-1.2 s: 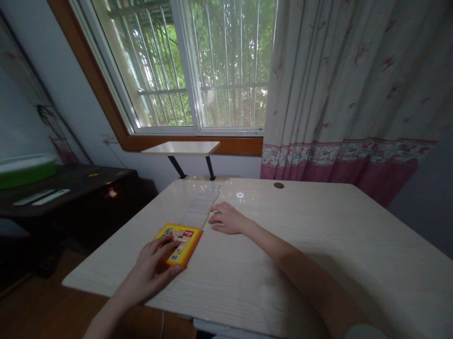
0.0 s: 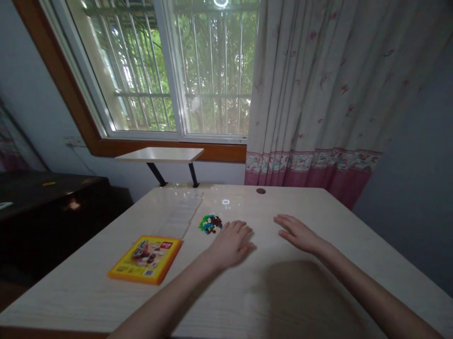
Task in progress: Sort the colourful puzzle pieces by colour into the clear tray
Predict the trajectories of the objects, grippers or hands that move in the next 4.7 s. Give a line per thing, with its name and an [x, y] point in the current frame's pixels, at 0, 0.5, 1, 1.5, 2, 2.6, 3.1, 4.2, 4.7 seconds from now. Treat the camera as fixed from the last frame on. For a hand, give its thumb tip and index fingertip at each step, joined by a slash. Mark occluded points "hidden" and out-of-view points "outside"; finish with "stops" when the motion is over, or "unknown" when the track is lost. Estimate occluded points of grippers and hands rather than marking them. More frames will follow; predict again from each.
left hand: [253, 246]/[253, 231] [265, 238]/[258, 222] unknown

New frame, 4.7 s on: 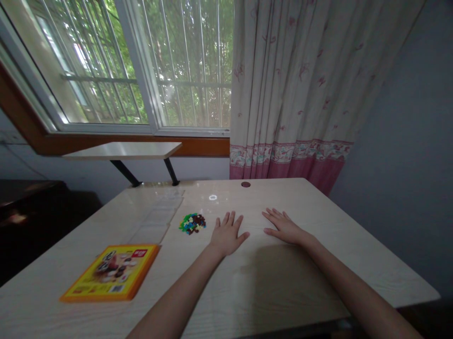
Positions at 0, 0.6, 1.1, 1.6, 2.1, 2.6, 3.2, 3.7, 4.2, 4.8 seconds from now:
pile of colourful puzzle pieces: [193, 223] [193, 223] [193, 223] [193, 223] [193, 223] [193, 223] [202, 222] [200, 221] [207, 221] [221, 228]

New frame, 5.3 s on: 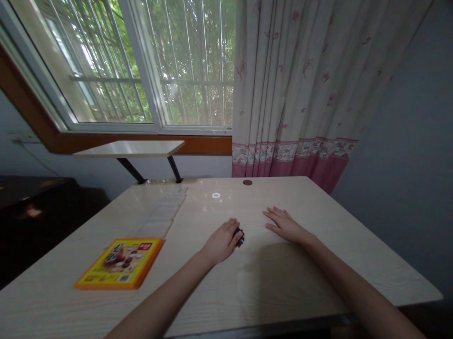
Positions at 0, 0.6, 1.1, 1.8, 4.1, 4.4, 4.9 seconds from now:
yellow-orange hinged case: [121, 263] [121, 263] [121, 263] [121, 263] [140, 253] [204, 218] [212, 211]
pile of colourful puzzle pieces: [239, 238] [242, 245] [238, 244] [241, 247] stops
left hand: [241, 234]/[242, 225] [242, 234]/[246, 226] [224, 235]/[231, 228] [230, 239]/[237, 230] [139, 257]/[131, 230] [211, 229]/[203, 201] [223, 209]/[209, 206]
right hand: [266, 226]/[263, 213] [260, 236]/[254, 230] [253, 236]/[242, 228] [254, 238]/[245, 228] [260, 229]/[253, 229] [247, 214]/[238, 203] [236, 212]/[229, 203]

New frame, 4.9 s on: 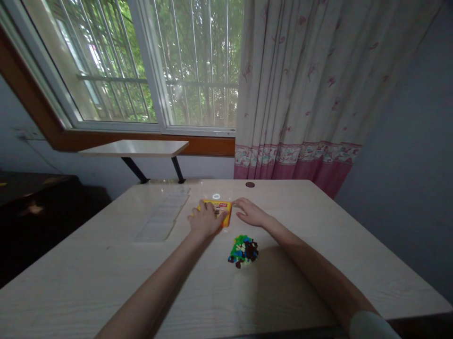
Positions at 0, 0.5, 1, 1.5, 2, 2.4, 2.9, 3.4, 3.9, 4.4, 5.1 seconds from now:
yellow-orange hinged case: [215, 213] [214, 213] [212, 210] [210, 209] [208, 210] [207, 211] [203, 209] stops
clear hinged plastic box: [154, 232] [154, 232] [154, 232] [154, 232] [154, 232] [154, 232] [154, 232] [156, 228] [228, 206] [225, 205] [221, 209]
left hand: [226, 211]/[211, 207] [199, 227]/[194, 211] [197, 227]/[197, 226] [194, 229]/[195, 230] [191, 230]/[192, 231] [190, 229]/[191, 231] [180, 220]/[177, 217] [164, 227]/[148, 219] [231, 203]/[224, 196] [226, 214]/[227, 206] [231, 221]/[220, 201]
right hand: [238, 214]/[231, 205] [228, 228]/[224, 206] [230, 188]/[227, 198] [225, 198]/[228, 201] [225, 198]/[229, 202] [226, 198]/[229, 200] [230, 198]/[232, 199] [242, 209]/[241, 209] [229, 222]/[234, 193] [232, 216]/[238, 201] [230, 217]/[229, 208]

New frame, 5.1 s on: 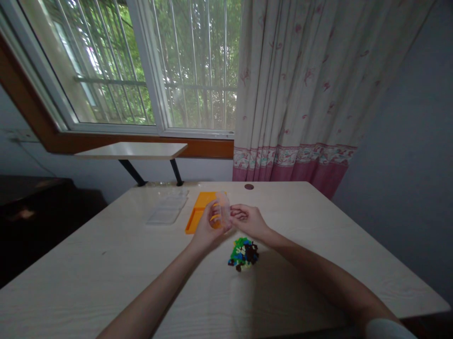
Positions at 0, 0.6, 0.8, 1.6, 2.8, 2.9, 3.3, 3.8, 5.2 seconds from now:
clear hinged plastic box: [222, 212] [223, 212] [224, 212] [230, 220] [241, 214] [239, 216] [238, 217] [235, 216] hidden
clear hinged plastic box: [162, 217] [162, 217] [162, 217] [162, 217] [162, 217] [162, 217] [162, 217] [162, 217] [241, 220]
left hand: [231, 224]/[219, 203] [232, 224]/[222, 203] [232, 224]/[222, 204] [222, 233]/[228, 212] [224, 233]/[224, 226] [225, 232]/[224, 227] [223, 231]/[223, 227] [222, 231]/[220, 229] [247, 226]/[233, 210]
right hand: [230, 220]/[228, 211] [233, 222]/[232, 221] [232, 223]/[231, 222] [244, 205]/[238, 204] [253, 226]/[254, 201] [252, 229]/[252, 202] [250, 233]/[251, 202] [248, 232]/[250, 200] [241, 239]/[241, 211]

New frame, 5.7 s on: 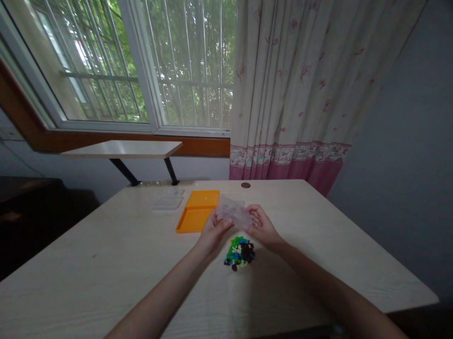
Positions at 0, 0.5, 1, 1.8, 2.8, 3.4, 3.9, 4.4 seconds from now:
clear hinged plastic box: [234, 213] [232, 217] [232, 216] [234, 221] [258, 214] [255, 215] stops
left hand: [231, 220]/[228, 209] [240, 230]/[229, 208] [237, 227]/[227, 207] [224, 230]/[225, 209] [216, 230]/[219, 225] [215, 229]/[217, 229] [214, 228]/[216, 229] [208, 212]/[206, 214]
right hand: [244, 229]/[247, 214] [239, 235]/[237, 226] [241, 229]/[234, 225] [264, 209]/[251, 203] [272, 225]/[274, 194] [266, 229]/[270, 197] stops

